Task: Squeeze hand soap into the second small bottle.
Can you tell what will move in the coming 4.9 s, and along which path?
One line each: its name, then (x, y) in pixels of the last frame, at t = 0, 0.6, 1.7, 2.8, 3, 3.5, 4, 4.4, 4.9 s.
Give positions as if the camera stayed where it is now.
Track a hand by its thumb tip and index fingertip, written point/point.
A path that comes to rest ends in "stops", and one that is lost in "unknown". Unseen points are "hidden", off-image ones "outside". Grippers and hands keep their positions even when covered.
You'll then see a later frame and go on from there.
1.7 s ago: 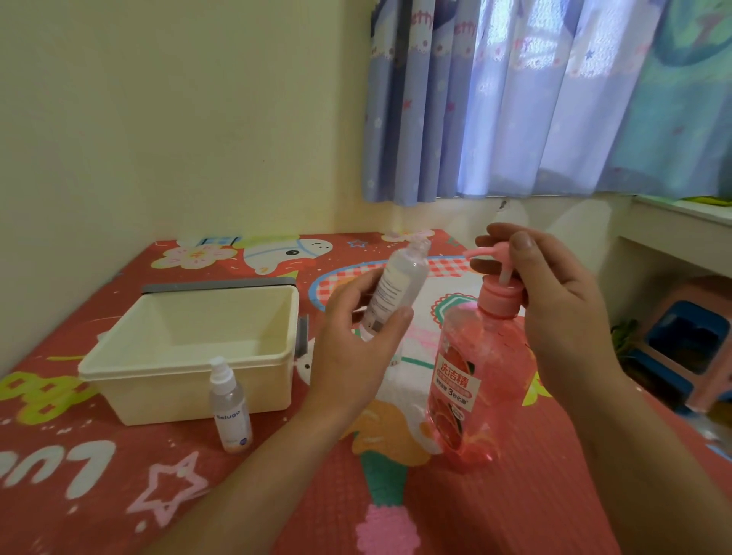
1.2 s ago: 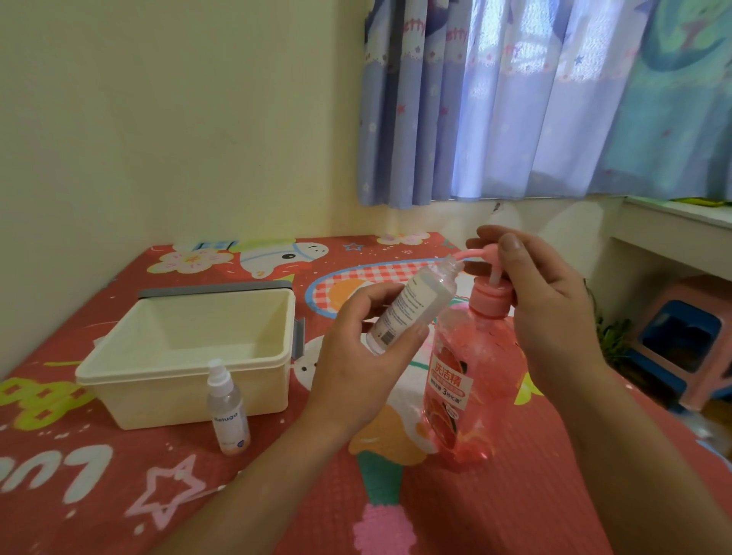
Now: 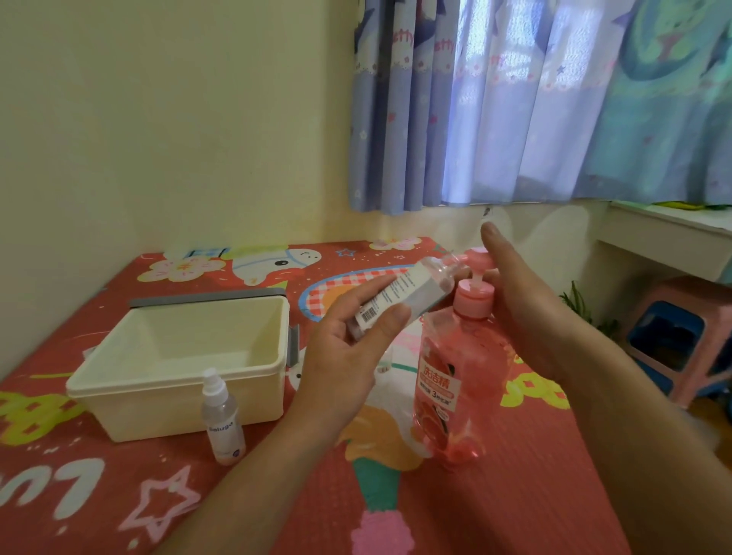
left hand: (408, 310)/(402, 276) (401, 299)/(397, 285) (412, 320)/(387, 288) stops
right hand: (474, 226)/(427, 295) (474, 236)/(446, 299) (470, 238)/(449, 299) (468, 236)/(446, 298) (465, 246)/(449, 294) (468, 241)/(447, 297) (467, 237)/(445, 298) (468, 236)/(447, 299) (467, 242)/(448, 296)

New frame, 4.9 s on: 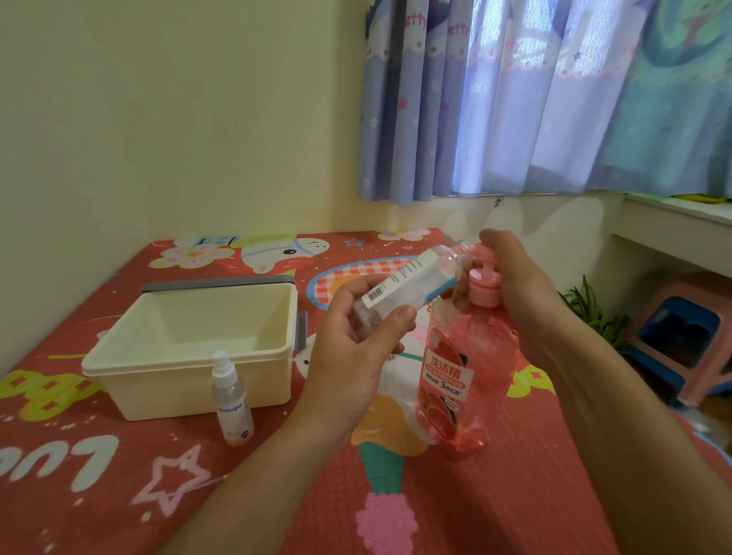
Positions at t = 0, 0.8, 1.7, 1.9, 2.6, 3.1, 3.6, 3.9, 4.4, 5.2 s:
left hand: (414, 307)/(392, 276) (411, 308)/(391, 276) (411, 310)/(392, 277) (416, 310)/(396, 280) (412, 313)/(394, 281) (416, 318)/(396, 280) stops

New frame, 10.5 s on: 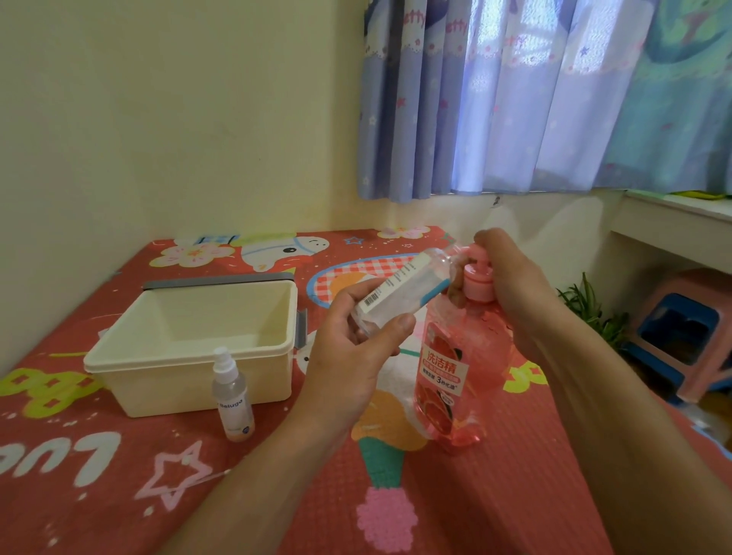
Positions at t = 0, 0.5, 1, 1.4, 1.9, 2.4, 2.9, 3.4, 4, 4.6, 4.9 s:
right hand: (470, 233)/(451, 278) (470, 239)/(446, 264) (471, 232)/(448, 283) (470, 229)/(447, 280) (472, 224)/(450, 284) (472, 226)/(450, 282) (470, 235)/(448, 280) (473, 237)/(446, 265) (472, 222)/(449, 283) stops

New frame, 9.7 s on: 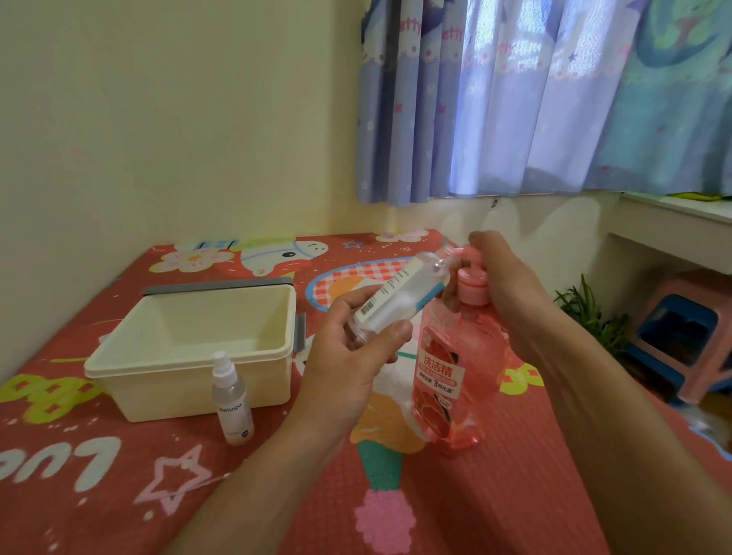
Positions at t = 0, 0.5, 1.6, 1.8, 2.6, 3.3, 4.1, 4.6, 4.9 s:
small clear bottle with blue and white label: (399, 296) (398, 299) (396, 298) (395, 298) (400, 296) (411, 304) (421, 307) (371, 336) (339, 366)
left hand: (408, 322)/(388, 289) (409, 324)/(389, 290) (419, 324)/(388, 290) (412, 324)/(386, 291) (415, 327)/(392, 287) (427, 337)/(413, 301) (435, 340)/(417, 310) (387, 365)/(375, 337) (353, 395)/(343, 370)
right hand: (466, 237)/(443, 287) (466, 241)/(443, 288) (466, 238)/(445, 288) (466, 230)/(447, 292) (467, 227)/(447, 292) (473, 216)/(440, 290) (475, 211)/(439, 297) (475, 214)/(432, 281) (489, 209)/(433, 265)

